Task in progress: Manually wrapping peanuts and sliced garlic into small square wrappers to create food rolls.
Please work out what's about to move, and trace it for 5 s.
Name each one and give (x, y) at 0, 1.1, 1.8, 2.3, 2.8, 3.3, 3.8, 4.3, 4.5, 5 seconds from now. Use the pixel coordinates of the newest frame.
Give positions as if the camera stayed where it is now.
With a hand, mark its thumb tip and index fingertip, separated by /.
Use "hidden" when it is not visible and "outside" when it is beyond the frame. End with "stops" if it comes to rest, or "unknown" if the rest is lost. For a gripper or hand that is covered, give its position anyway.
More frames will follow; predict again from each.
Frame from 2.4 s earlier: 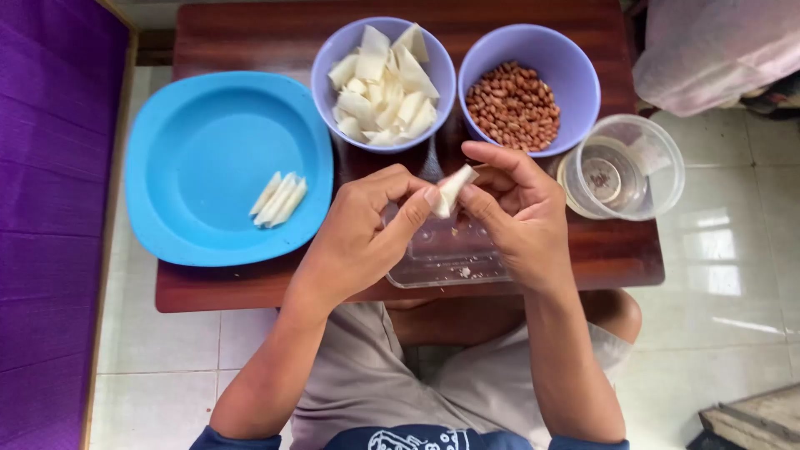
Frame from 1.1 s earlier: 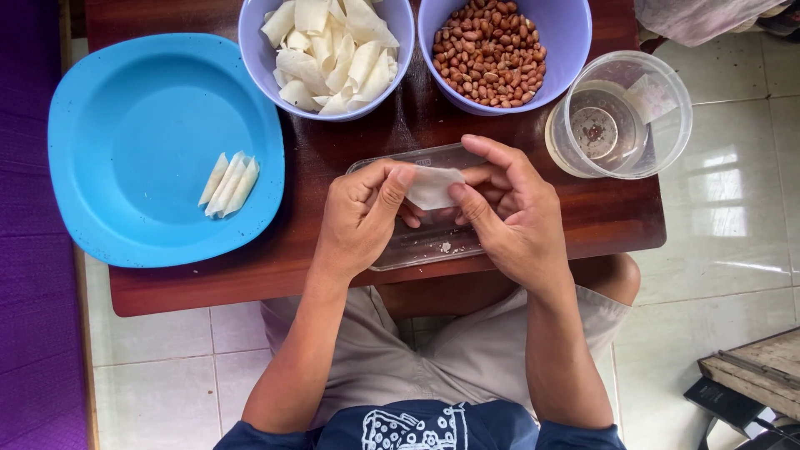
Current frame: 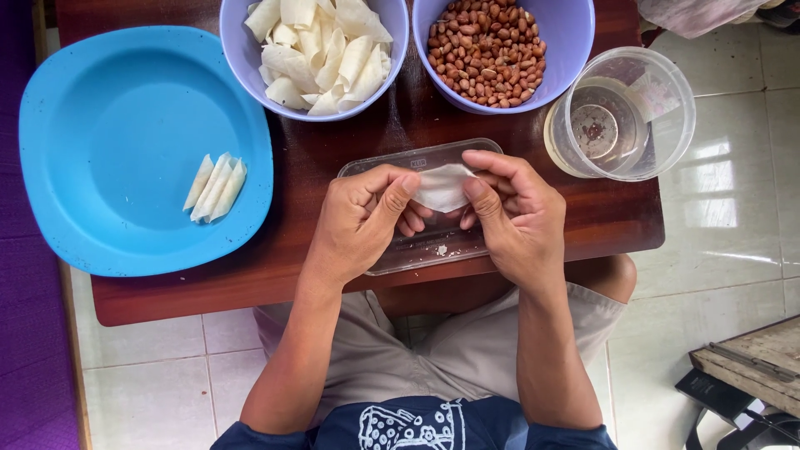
thin white wrapper: (442, 188) (457, 193) (451, 190) (436, 201) (439, 178) (417, 197) (424, 196) (422, 191) (416, 195) (420, 206)
left hand: (414, 176)/(429, 194) (430, 195)/(419, 195) (417, 182)/(427, 187) (448, 210)/(434, 170) (419, 180)/(432, 189) (405, 170)/(419, 189) (414, 169)/(423, 186) (423, 177)/(427, 165) (417, 171)/(424, 170) (429, 195)/(423, 165)
right hand: (470, 180)/(468, 153) (481, 171)/(474, 154) (482, 172)/(475, 150) (457, 186)/(458, 163) (465, 178)/(477, 147) (439, 193)/(445, 170) (443, 189)/(441, 187) (438, 174)/(436, 172) (434, 185)/(440, 167) (425, 186)/(424, 188)

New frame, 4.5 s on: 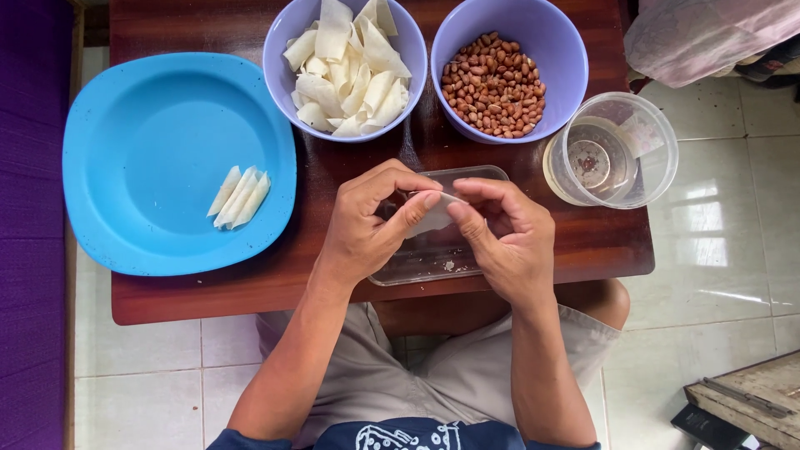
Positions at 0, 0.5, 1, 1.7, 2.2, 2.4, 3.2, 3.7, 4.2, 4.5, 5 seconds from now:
thin white wrapper: (434, 214) (437, 223) (426, 220) (428, 206) (436, 213) (442, 208) (435, 221) (425, 223) (412, 217) (410, 219) (449, 214)
left hand: (437, 191)/(443, 191) (447, 213)/(442, 186) (423, 188)/(429, 184) (419, 192)/(427, 197) (432, 199)/(434, 201) (429, 202)/(431, 207) (437, 210)/(439, 206) (429, 196)/(432, 188) (408, 181)/(420, 181) (392, 179)/(415, 174) (413, 221)/(435, 210)
right hand: (450, 206)/(455, 190) (442, 206)/(440, 208) (436, 210)/(434, 191) (446, 206)/(448, 196) (452, 203)/(454, 197) (464, 200)/(468, 186) (442, 207)/(443, 198) (446, 207)/(447, 188) (424, 218)/(432, 176) (433, 219)/(446, 177) (459, 213)/(474, 184)

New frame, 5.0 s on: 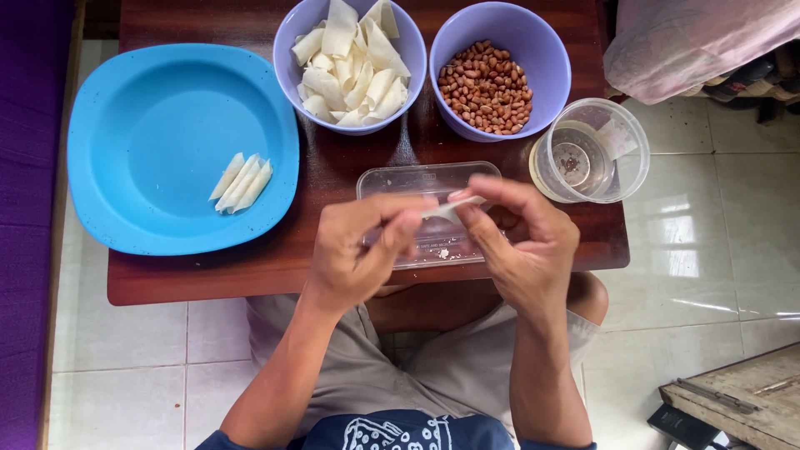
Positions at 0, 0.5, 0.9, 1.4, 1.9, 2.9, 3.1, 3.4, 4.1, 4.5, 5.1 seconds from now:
thin white wrapper: (450, 210) (441, 239) (439, 227) (440, 217) (430, 220) (439, 214) (441, 221) (452, 207) (433, 209) (434, 212) (430, 205)
left hand: (418, 214)/(438, 205) (422, 233)/(424, 210) (430, 232)/(427, 200) (424, 221)/(432, 207) (395, 199)/(410, 152) (442, 198)/(447, 187) (439, 206)/(442, 198) (428, 208)/(434, 192) (419, 229)/(416, 218) (416, 227)/(417, 213) (419, 230)/(414, 218)
right hand: (459, 211)/(473, 183) (489, 211)/(469, 194) (451, 212)/(475, 169) (466, 208)/(477, 181) (449, 223)/(464, 185) (450, 208)/(450, 200) (443, 198)/(445, 191) (466, 182)/(467, 180) (442, 213)/(441, 208) (446, 217)/(442, 212) (439, 225)/(443, 223)

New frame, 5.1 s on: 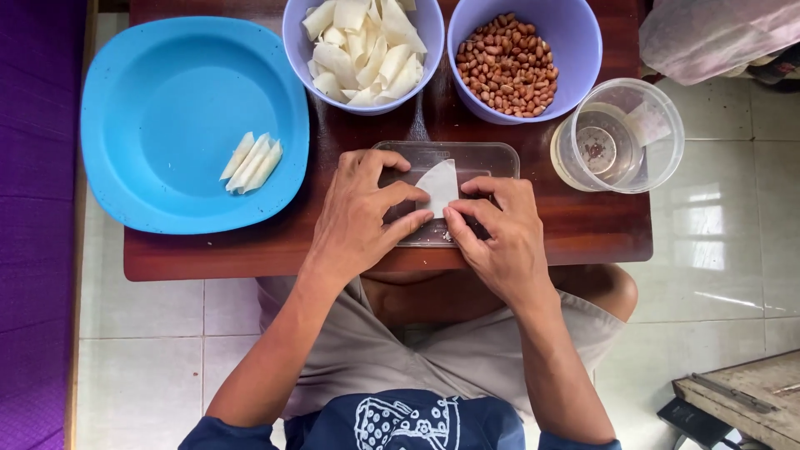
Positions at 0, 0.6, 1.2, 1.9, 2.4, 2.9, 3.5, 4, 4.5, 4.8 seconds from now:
thin white wrapper: (439, 188) (441, 187) (451, 197) stops
left hand: (427, 214)/(422, 201) (426, 210)/(421, 198) (469, 128)/(489, 110) (482, 106)/(505, 46) (484, 106)/(504, 46) (482, 109)/(504, 47) (480, 108)/(502, 51) (481, 111)/(501, 47) (479, 113)/(501, 56) (464, 128)/(473, 117)
right hand: (448, 209)/(452, 207) (450, 203)/(449, 201) (536, 100)/(529, 85) (558, 57)/(537, 36) (571, 72)/(552, 58) (552, 87)/(533, 89) (529, 88)/(514, 79) (526, 97)/(516, 80) (516, 90)/(525, 89) (513, 109)/(517, 103)

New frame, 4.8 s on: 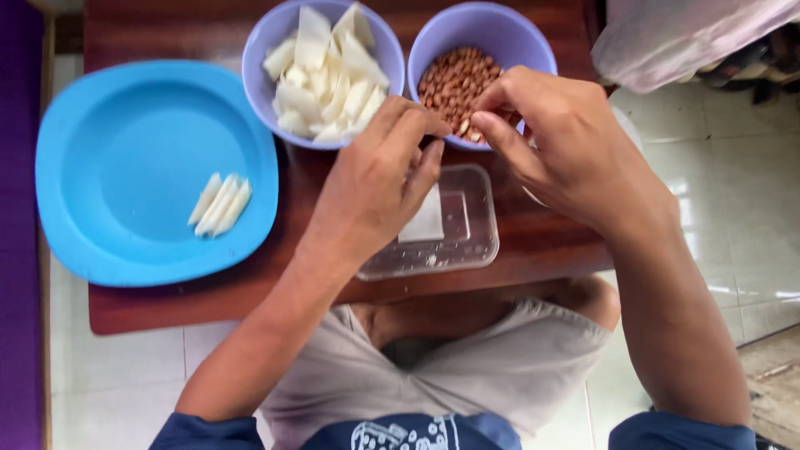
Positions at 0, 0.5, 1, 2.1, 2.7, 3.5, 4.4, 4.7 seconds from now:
reddish-brown peanut: hidden (435, 221) (423, 234) (422, 235) (423, 232) (424, 234) hidden hidden
left hand: (438, 144)/(446, 132) (410, 237)/(410, 231) (419, 234)/(413, 235) (418, 234)/(414, 234) (416, 230)/(412, 233) (421, 234)/(418, 231) stops
right hand: (486, 120)/(490, 114) (437, 229)/(431, 220) (428, 233)/(424, 231) (424, 235)/(423, 230) (425, 235)/(424, 230) (427, 232)/(425, 228) (429, 231)/(430, 229) (429, 233)/(432, 231)

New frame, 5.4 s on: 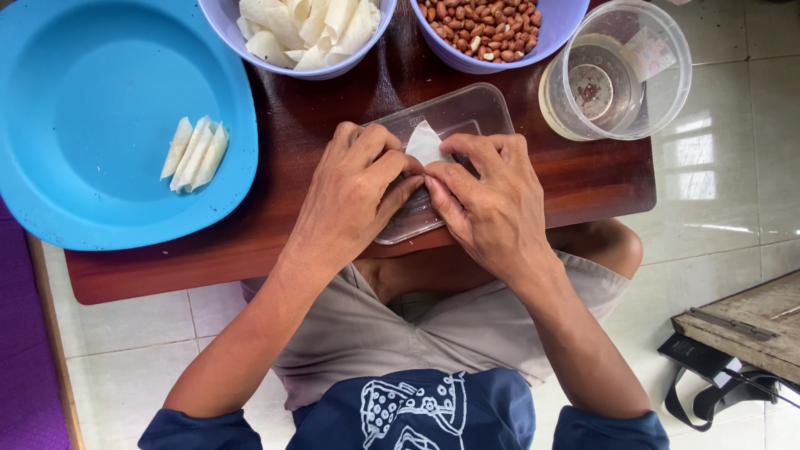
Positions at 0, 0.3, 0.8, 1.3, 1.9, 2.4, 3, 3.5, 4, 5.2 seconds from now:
thin white wrapper: (424, 145) (423, 146) (420, 147) (419, 146) (415, 142) (415, 144) (412, 145) (405, 144) (401, 143) (429, 169)
left hand: (417, 176)/(414, 174) (416, 172)/(411, 172) (416, 173)/(409, 171) (414, 171)/(410, 166) (415, 169)/(410, 164) (415, 167)/(408, 165) (411, 162)/(403, 162) (406, 161)/(398, 162) (402, 159)/(395, 158) (393, 166)/(406, 131)
right hand: (432, 174)/(429, 173) (430, 175)/(427, 174) (427, 171)/(426, 172) (425, 168)/(425, 170) (424, 159)/(424, 162) (422, 158)/(423, 159) (416, 157)/(422, 155) (414, 155)/(417, 150) (411, 149)/(413, 150) (431, 166)/(421, 174)

